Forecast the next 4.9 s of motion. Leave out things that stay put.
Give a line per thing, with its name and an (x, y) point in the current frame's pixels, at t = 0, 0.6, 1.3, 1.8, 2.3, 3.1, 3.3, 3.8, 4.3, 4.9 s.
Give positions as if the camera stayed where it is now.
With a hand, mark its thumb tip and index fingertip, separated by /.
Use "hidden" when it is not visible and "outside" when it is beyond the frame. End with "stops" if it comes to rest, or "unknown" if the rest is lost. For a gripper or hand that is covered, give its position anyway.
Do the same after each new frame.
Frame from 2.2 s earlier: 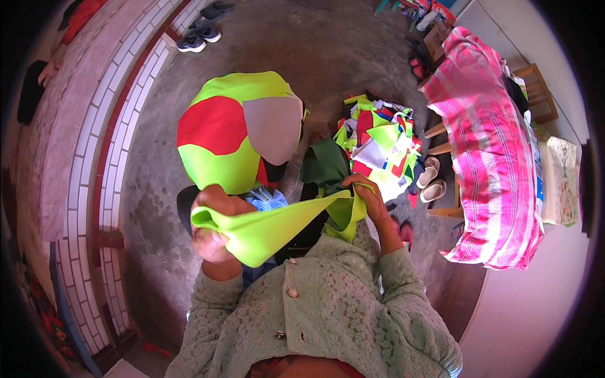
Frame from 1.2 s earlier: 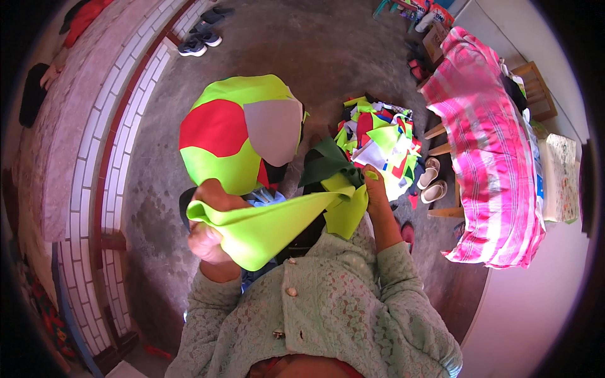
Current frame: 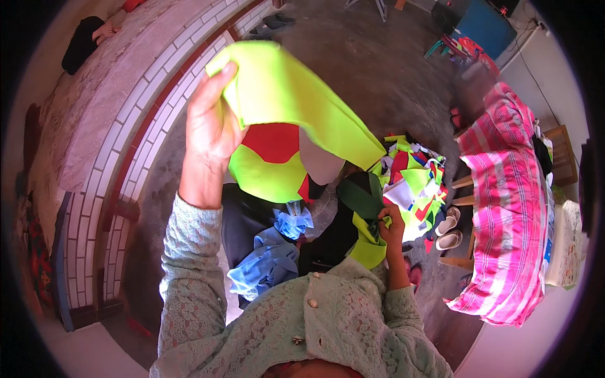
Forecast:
long neon yellow fabric strip: (298, 94) (284, 159) (295, 158) stops
dark green fabric strip: (360, 196) (359, 195) (361, 196) (362, 196) (370, 202) (358, 191) (341, 178) (321, 162) (315, 183) (324, 204)
small neon yellow fabric piece: (369, 246) (369, 245) (368, 247) (367, 245) (369, 248) (367, 248) (363, 248) (361, 246) (346, 241) (345, 251)
left hand: (226, 72)/(243, 59) (229, 158)/(223, 147) (304, 186)/(306, 164) (305, 193)/(312, 169) (352, 212)/(363, 192) (344, 187)/(347, 180) (341, 181)/(344, 169) (316, 155)/(318, 135) (311, 179)/(316, 160) (313, 227)/(331, 211)
right hand: (380, 221)/(383, 215) (384, 221)/(383, 215) (383, 221)/(382, 215) (385, 222)/(388, 215) (386, 226)/(393, 219) (382, 221)/(388, 220) (375, 218)/(377, 215) (364, 216)/(369, 199) (333, 217)/(330, 199) (339, 216)/(329, 216)

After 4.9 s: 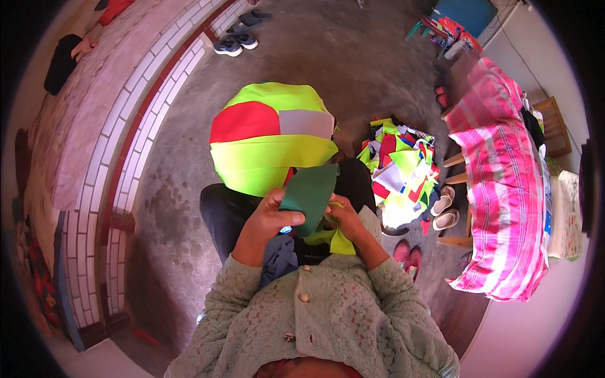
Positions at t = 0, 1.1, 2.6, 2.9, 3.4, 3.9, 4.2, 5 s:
dark green fabric strip: (310, 194) (349, 191) (394, 200) (397, 201) (393, 198) (401, 198) (406, 195) (412, 186)
small neon yellow fabric piece: (337, 239) (359, 222) (412, 223) (413, 224) (412, 225) (408, 229) (408, 228) (408, 218)
left hand: (299, 218)/(316, 199) (312, 229)/(315, 214) (331, 235)/(334, 218) (326, 218)/(326, 212) (318, 200)/(320, 194) (358, 221)/(358, 207) (365, 216)/(366, 206) (358, 207)/(359, 196)
right hand: (327, 204)/(317, 205) (379, 178)/(379, 167) (448, 190)/(449, 181) (450, 191)/(451, 183) (450, 194)/(448, 185) (442, 198)/(443, 185) (438, 194)/(439, 182) (442, 183)/(446, 176)

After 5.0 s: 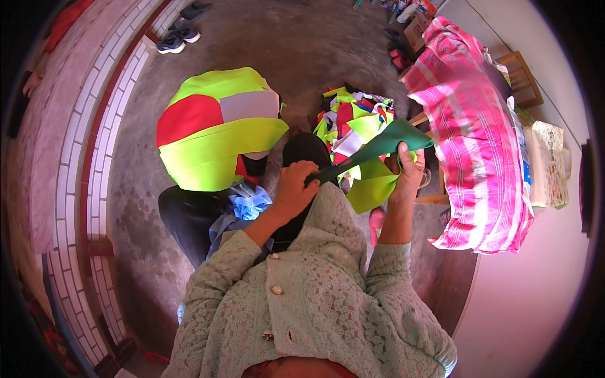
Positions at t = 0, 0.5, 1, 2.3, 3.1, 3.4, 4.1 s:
dark green fabric strip: (371, 152) (331, 166) (332, 169) (336, 164) (311, 181) (269, 135) (228, 44)
small neon yellow fabric piece: (372, 186) (357, 191) (359, 189) (359, 188) (350, 191) (329, 192) (322, 198)
left hand: (317, 183)/(316, 172) (285, 189)/(291, 183) (285, 205)/(288, 183) (281, 197)/(274, 199) (266, 213)/(272, 205) (243, 143)/(255, 122) (220, 60)/(220, 49)
right hand: (403, 144)/(406, 136) (377, 142)/(379, 141) (380, 143)/(382, 143) (379, 148)/(384, 139) (359, 153)/(358, 145) (332, 159)/(335, 154) (321, 164)/(325, 160)

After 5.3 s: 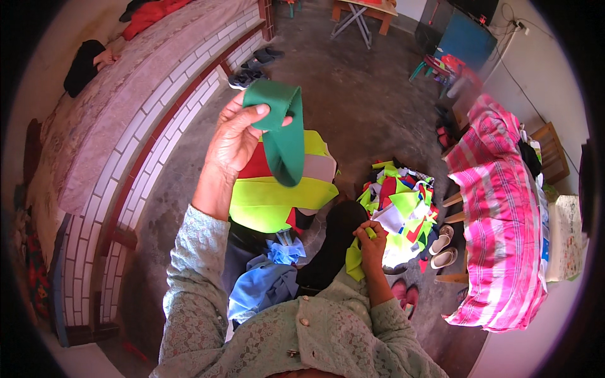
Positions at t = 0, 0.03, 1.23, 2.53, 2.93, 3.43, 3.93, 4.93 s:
dark green fabric strip: (284, 128) (282, 129) (268, 162) (199, 122) (188, 139) (182, 139) (189, 141) (209, 146)
left hand: (266, 107)/(269, 88) (264, 106)/(267, 87) (229, 162)/(225, 160) (190, 98)/(184, 98) (180, 105)/(176, 83) (180, 102)/(178, 94) (163, 106)/(159, 98) (186, 131)/(183, 124)

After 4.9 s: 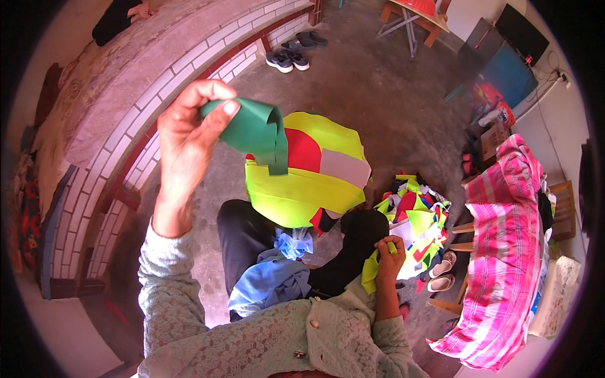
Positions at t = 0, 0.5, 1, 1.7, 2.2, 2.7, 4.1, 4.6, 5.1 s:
dark green fabric strip: (257, 130) (233, 172) (272, 169) stops
left hand: (234, 106)/(231, 96) (209, 94)/(206, 81) (264, 117)/(257, 102) (263, 190)/(252, 181) (259, 189)/(253, 182) (277, 205)/(268, 199) (269, 207)/(258, 192) (267, 196)/(257, 186) (265, 137)/(259, 129)

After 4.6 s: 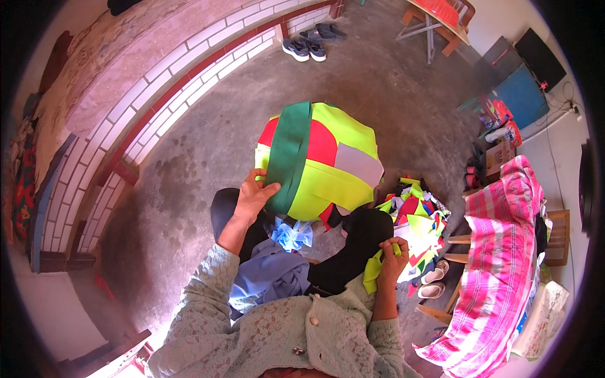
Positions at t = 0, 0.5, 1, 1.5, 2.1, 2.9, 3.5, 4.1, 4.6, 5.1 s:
small neon yellow fabric piece: (372, 271) (372, 270) (374, 271) (374, 270) (372, 268) (371, 251) (366, 240) (342, 222) (350, 185) (331, 119)
left hand: (277, 184)/(267, 172) (281, 122)/(275, 113) (295, 109)/(292, 108) (297, 99)/(291, 83) (309, 139)/(298, 115) (374, 259)/(382, 234) (359, 237)/(360, 224) (342, 210)/(343, 212) (337, 177)/(340, 168) (303, 125)/(313, 124)
right hand: (387, 242)/(391, 242) (385, 241)/(390, 240) (387, 244)/(391, 244) (387, 243)/(392, 243) (388, 239)/(392, 236) (409, 229)/(399, 223) (384, 219)/(373, 221) (364, 230)/(361, 223) (372, 188)/(374, 179) (341, 150)/(341, 141)

